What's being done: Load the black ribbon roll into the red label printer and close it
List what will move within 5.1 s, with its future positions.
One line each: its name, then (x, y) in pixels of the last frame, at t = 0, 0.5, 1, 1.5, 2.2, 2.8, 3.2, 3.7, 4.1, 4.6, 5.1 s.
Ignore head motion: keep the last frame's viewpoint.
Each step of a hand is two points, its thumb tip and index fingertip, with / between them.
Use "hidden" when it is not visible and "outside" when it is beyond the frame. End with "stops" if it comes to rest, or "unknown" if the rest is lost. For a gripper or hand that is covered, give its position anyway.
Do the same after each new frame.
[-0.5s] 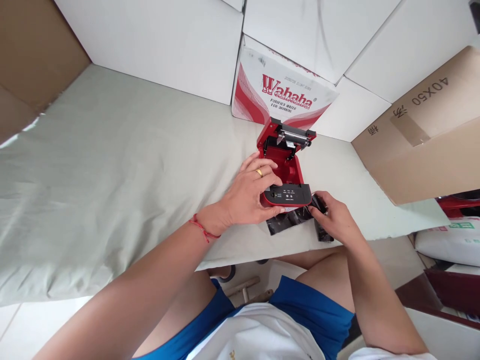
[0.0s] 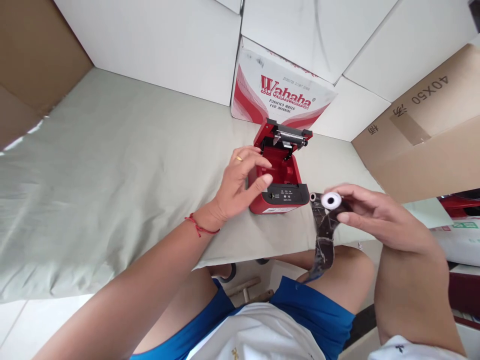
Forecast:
black ribbon roll with longer tail: (330, 207) (284, 188) (281, 188) (284, 195) (286, 201) (286, 201) (285, 201) (290, 202) (282, 186) (307, 166) (301, 219)
left hand: (272, 176)/(270, 173) (263, 180)/(268, 174) (282, 212)/(293, 209) (277, 218)/(291, 221) (239, 186)/(271, 175) (273, 181)/(264, 133) (269, 185)/(257, 138) (268, 187)/(256, 138) (263, 173)/(251, 139) (262, 166)/(257, 153) (262, 166)/(258, 155)
right hand: (335, 212)/(323, 200) (279, 177)/(272, 180) (282, 148)/(272, 152) (298, 166)/(284, 160) (303, 191)/(276, 176) (303, 215)/(288, 203) (301, 212)/(287, 204) (309, 190)/(291, 196) (288, 172)/(276, 173) (311, 169)/(301, 160) (312, 193)/(304, 190)

